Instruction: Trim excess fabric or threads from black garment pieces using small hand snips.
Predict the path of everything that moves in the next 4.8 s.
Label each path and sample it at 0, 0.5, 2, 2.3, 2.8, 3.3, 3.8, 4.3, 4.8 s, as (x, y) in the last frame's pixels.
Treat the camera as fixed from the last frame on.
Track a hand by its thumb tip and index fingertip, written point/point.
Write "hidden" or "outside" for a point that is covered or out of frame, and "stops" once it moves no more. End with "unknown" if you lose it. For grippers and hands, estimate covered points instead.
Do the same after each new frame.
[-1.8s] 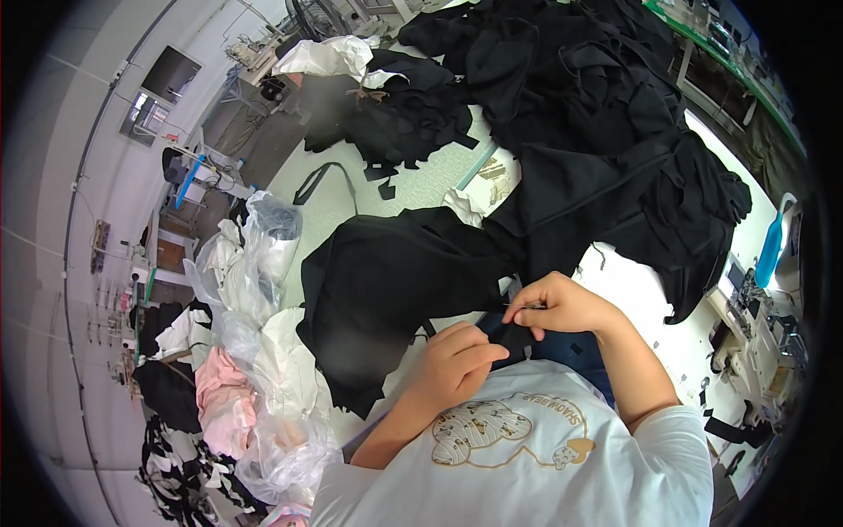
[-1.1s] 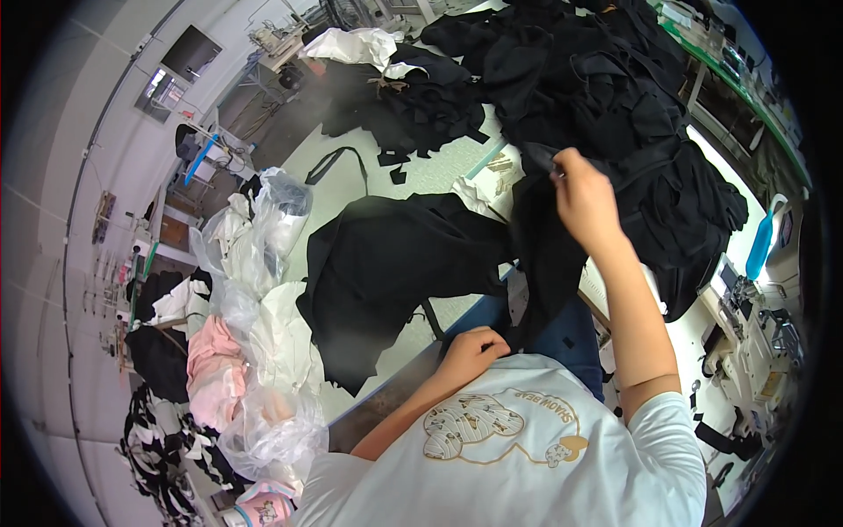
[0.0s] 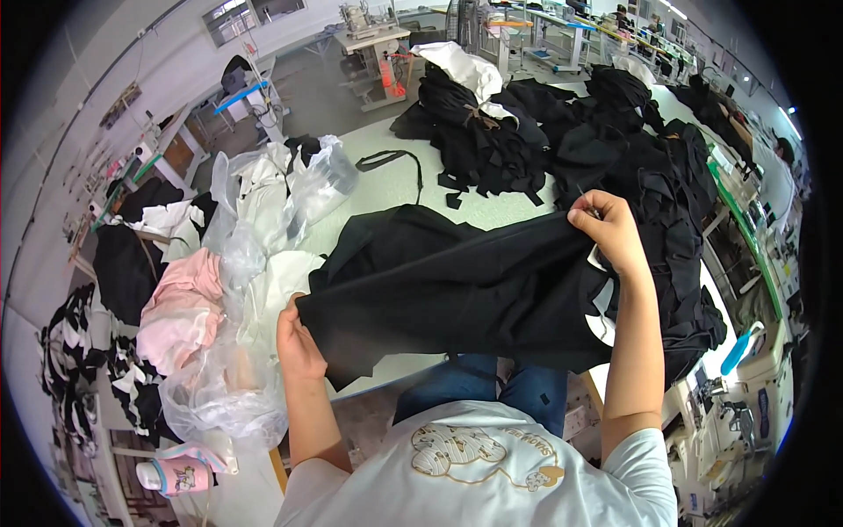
small black thread snips: (589, 208) (496, 237) (544, 357) (544, 280) (559, 321) (569, 347) (532, 352) (531, 313) (591, 323)
black garment piece: (468, 292) (445, 280) (320, 344) (441, 240) (528, 221) (536, 315) stops
black garment piece: hidden hidden hidden hidden hidden (624, 363) (606, 359) (608, 358) (598, 283)
left hand: (293, 305)/(306, 300) (465, 269)/(459, 240) (251, 312)/(217, 297) (357, 234)/(337, 229) (428, 285)/(428, 283) (534, 320)/(539, 314) (521, 306)/(543, 323) (524, 305)/(551, 315) (515, 238)/(509, 229)
right hand: (570, 213)/(574, 216) (473, 248)/(477, 248) (532, 364)/(531, 351) (539, 284)/(546, 276) (551, 330)/(558, 321) (578, 335)/(555, 339) (534, 337)/(520, 343) (533, 319)/(520, 325) (586, 330)/(596, 319)

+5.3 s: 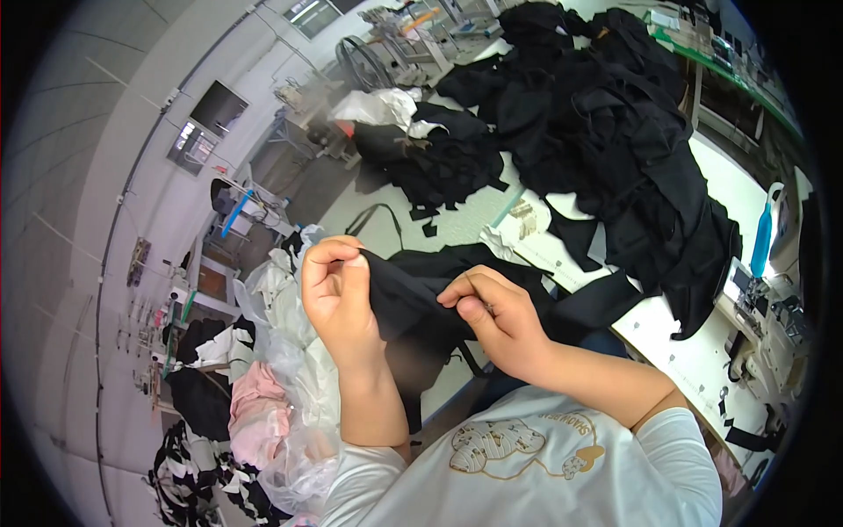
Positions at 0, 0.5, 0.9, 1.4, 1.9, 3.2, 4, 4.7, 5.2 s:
small black thread snips: (552, 277) (504, 261) (652, 189) (678, 118) (517, 150) (594, 151) (546, 356) (558, 296) (547, 281)
black garment piece: (428, 303) (449, 274) (513, 288) (489, 236) (530, 280) (417, 303) (345, 418) (444, 301) (432, 300)
left hand: (357, 254)/(348, 251) (369, 160)/(356, 150) (228, 167)/(218, 161) (228, 223)/(223, 217) (482, 253)/(494, 190) (309, 319)/(300, 315) (256, 412)/(246, 392) (405, 323)/(402, 318) (540, 331)/(538, 329)
right hand: (461, 299)/(450, 298) (481, 270)/(497, 256) (628, 220)/(630, 206) (658, 157)/(657, 144) (507, 212)/(502, 197) (581, 204)/(582, 189) (533, 364)/(525, 354) (550, 310)/(553, 306) (533, 299)/(536, 297)

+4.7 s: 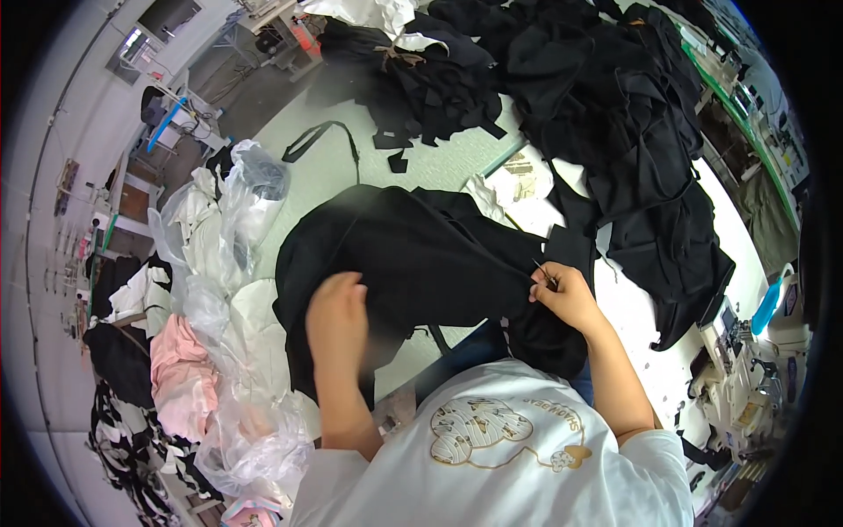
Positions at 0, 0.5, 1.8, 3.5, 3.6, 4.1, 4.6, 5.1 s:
small black thread snips: (547, 277) (548, 262) (567, 292) (685, 174) (675, 183) (701, 232) (704, 227) (597, 205)
black garment piece: (415, 263) (406, 267) (346, 395) stops
black garment piece: (547, 340) (547, 340) (548, 340) (602, 312) (673, 334) (591, 326) (488, 325) (397, 299)
left hand: (361, 288)/(357, 279) (529, 318)/(526, 314) (518, 301)/(525, 290) (391, 145)/(394, 121) (605, 231)/(582, 171) (436, 284)/(401, 255) (125, 292)/(143, 282) (182, 311)/(178, 314)
right hand: (535, 290)/(538, 286) (528, 280)/(531, 278) (549, 315)/(550, 303) (686, 198)/(658, 204) (676, 221)/(646, 217) (675, 288)/(672, 263) (684, 286)/(680, 252) (563, 245)/(569, 236)

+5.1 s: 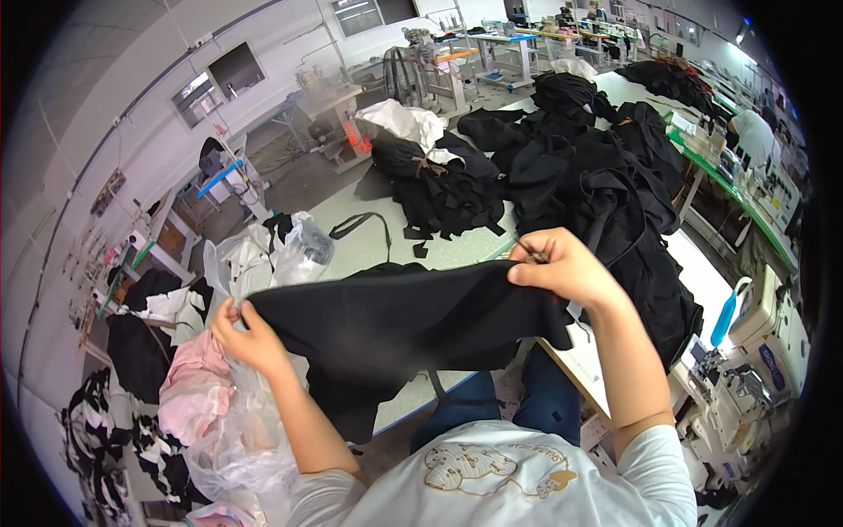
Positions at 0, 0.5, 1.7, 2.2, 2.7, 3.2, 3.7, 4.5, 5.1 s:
small black thread snips: (532, 253) (513, 364) (524, 322) (539, 314) (514, 327) (546, 325) (556, 299) (587, 296) (568, 301)
black garment piece: (408, 316) (404, 308) (422, 310) (455, 288) (458, 285) (427, 269) stops
black garment piece: hidden hidden hidden (577, 258) (577, 258) (559, 274) (524, 289) (474, 329) (507, 323)
left hand: (247, 303)/(242, 305) (408, 325)/(399, 311) (350, 329)/(341, 319) (513, 328)/(515, 325) (510, 324)/(526, 304) (496, 315)/(508, 301) (387, 281)/(386, 283) (344, 277)/(337, 266) (422, 297)/(425, 300)
right hand: (511, 278)/(517, 274) (495, 371)/(492, 358) (523, 326)/(522, 315) (534, 317)/(535, 308) (519, 327)/(513, 339) (518, 326)/(538, 310) (543, 301)/(551, 289) (565, 308)/(564, 303) (545, 323)/(546, 319)

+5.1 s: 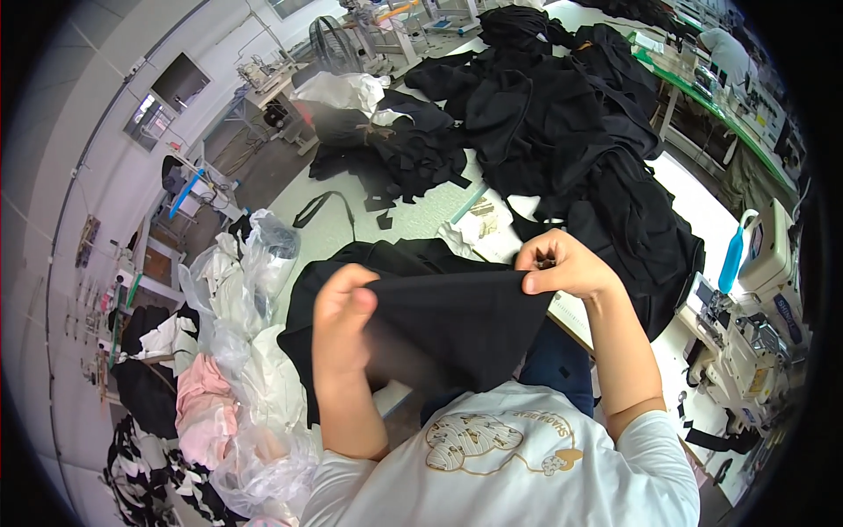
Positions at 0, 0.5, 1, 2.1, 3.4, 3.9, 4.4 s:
small black thread snips: (545, 260) (575, 240) (505, 281) hidden (532, 357) (516, 292) (527, 281)
black garment piece: (454, 323) (405, 330) (412, 302) (357, 322) (315, 417) (395, 296) (395, 282)
left hand: (366, 293)/(378, 290) (289, 289)/(274, 292) (462, 336)/(468, 329) (294, 314)/(314, 293) (216, 491)/(194, 437) (342, 285)/(337, 265) (339, 291)/(343, 284)
right hand: (522, 290)/(524, 283) (556, 275)/(551, 260) (478, 318)/(468, 304) (505, 355)/(481, 333) (518, 338)/(514, 325) (510, 298)/(513, 289) (510, 294)/(513, 278)

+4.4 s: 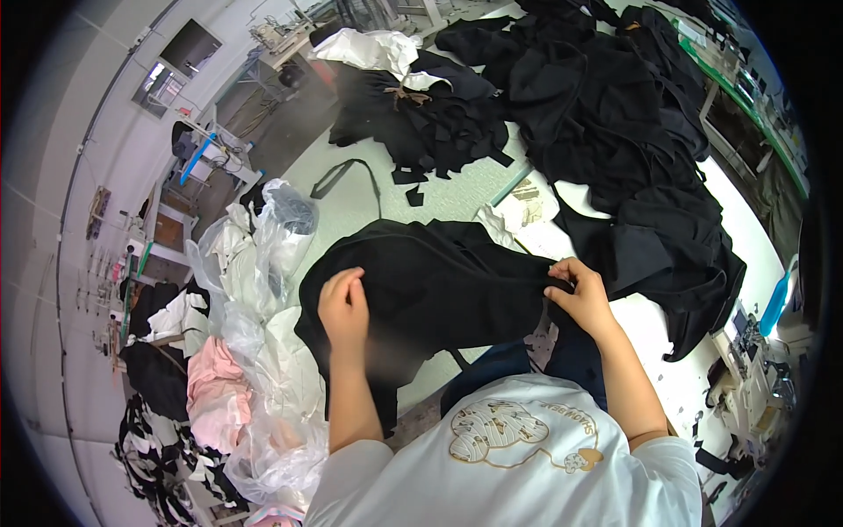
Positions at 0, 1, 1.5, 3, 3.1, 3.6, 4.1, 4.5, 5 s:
small black thread snips: (568, 279) (529, 278) (588, 294) (658, 267) (665, 265) (623, 275) (660, 277) (618, 283) (648, 276)
black garment piece: (435, 290) (436, 282) (360, 361) stops
black garment piece: hidden (622, 271) (592, 257) (568, 323) (565, 308) (598, 334) (544, 326) (560, 311) (530, 302)
left hand: (360, 280)/(365, 272) (517, 282)/(538, 252) (508, 276)/(518, 259) (399, 267)/(423, 284) (368, 258)/(386, 283) (572, 292)/(567, 293) (417, 289)/(427, 301) (505, 295)/(504, 258) (404, 259)/(390, 257)
right hand: (548, 291)/(553, 274) (535, 276)/(525, 299) (559, 293)/(570, 279) (650, 310)/(644, 289) (653, 304)/(648, 286) (604, 313)/(604, 299) (644, 316)/(640, 297) (599, 315)/(592, 296) (629, 308)/(622, 288)

